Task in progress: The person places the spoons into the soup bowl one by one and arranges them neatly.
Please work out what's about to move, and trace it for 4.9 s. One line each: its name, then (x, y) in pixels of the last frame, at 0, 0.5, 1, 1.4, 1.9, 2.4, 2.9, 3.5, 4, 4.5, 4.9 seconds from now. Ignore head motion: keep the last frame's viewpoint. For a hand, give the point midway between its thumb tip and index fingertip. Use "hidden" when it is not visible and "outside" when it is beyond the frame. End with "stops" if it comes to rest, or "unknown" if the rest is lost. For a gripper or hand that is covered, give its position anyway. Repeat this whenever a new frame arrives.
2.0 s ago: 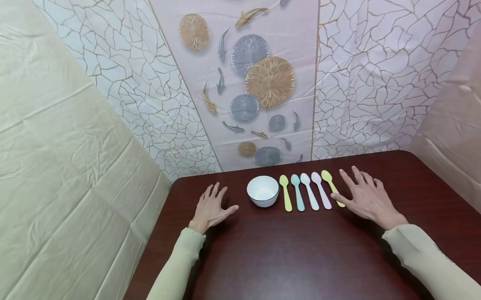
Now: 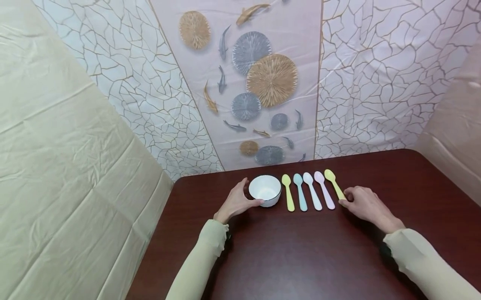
yellow plastic spoon: (336, 187) (336, 187) (335, 186) (334, 186) (336, 185) (338, 185) (343, 183) (345, 180) (341, 180) (332, 180) (323, 181)
right hand: (345, 200) (347, 200) (347, 202) (346, 201) (346, 201) (349, 198) (354, 193) (358, 185) (357, 182) (350, 181) (341, 180)

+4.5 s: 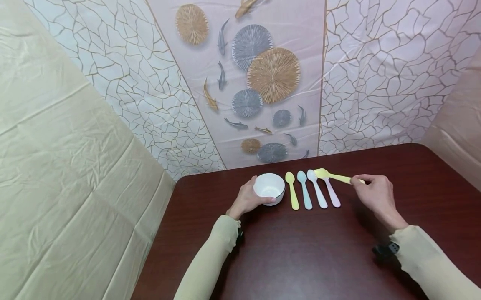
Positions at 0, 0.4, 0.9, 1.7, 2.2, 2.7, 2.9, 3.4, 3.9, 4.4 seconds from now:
yellow plastic spoon: (337, 178) (328, 179) (318, 180) (304, 181) (295, 180) (289, 182) (289, 182) (286, 183) (282, 185) (281, 183)
right hand: (356, 179) (347, 177) (337, 177) (321, 177) (312, 177) (306, 177) (305, 177) (301, 178) (296, 179) (294, 178)

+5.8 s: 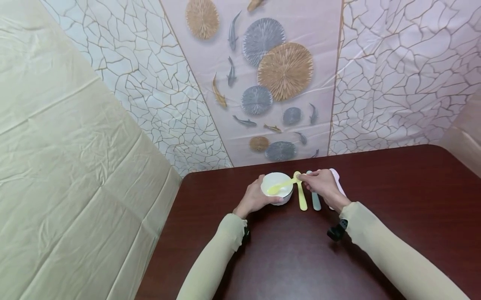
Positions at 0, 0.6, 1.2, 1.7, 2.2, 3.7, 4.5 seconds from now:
right hand: (304, 177) (310, 180) (314, 180) (319, 183) (326, 186) (347, 197) (351, 198)

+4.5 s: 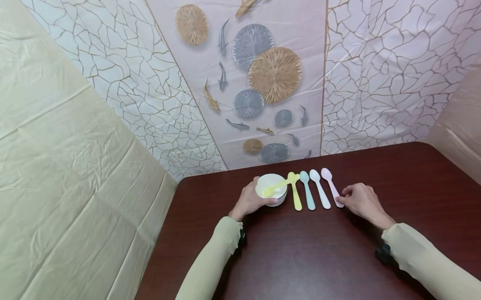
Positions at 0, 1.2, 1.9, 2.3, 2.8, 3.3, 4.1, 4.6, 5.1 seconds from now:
pink plastic spoon: (332, 187) (334, 183) (334, 183) (333, 183) (336, 183) (342, 184) (345, 184) stops
right hand: (343, 197) (342, 199) (343, 200) (345, 200) (345, 199) (350, 198) (355, 192) (360, 186) (364, 182)

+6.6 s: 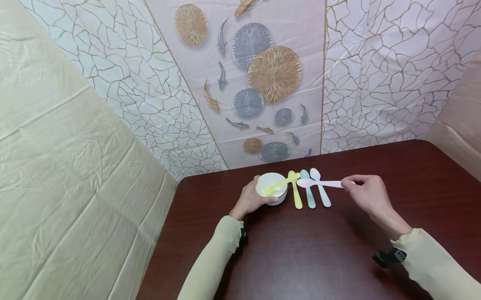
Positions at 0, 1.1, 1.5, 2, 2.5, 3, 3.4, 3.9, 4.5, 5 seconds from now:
pink plastic spoon: (326, 183) (309, 182) (303, 183) (296, 184) (292, 185) (286, 185) (284, 186) stops
right hand: (347, 182) (327, 180) (321, 180) (312, 181) (307, 181) (301, 182) stops

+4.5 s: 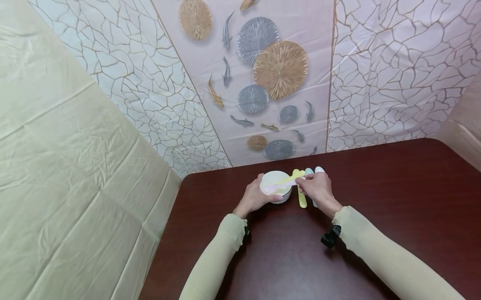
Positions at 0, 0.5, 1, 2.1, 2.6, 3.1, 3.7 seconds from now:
right hand: (302, 181) (303, 179) (305, 180) (310, 183) (312, 184) (318, 185) (325, 187)

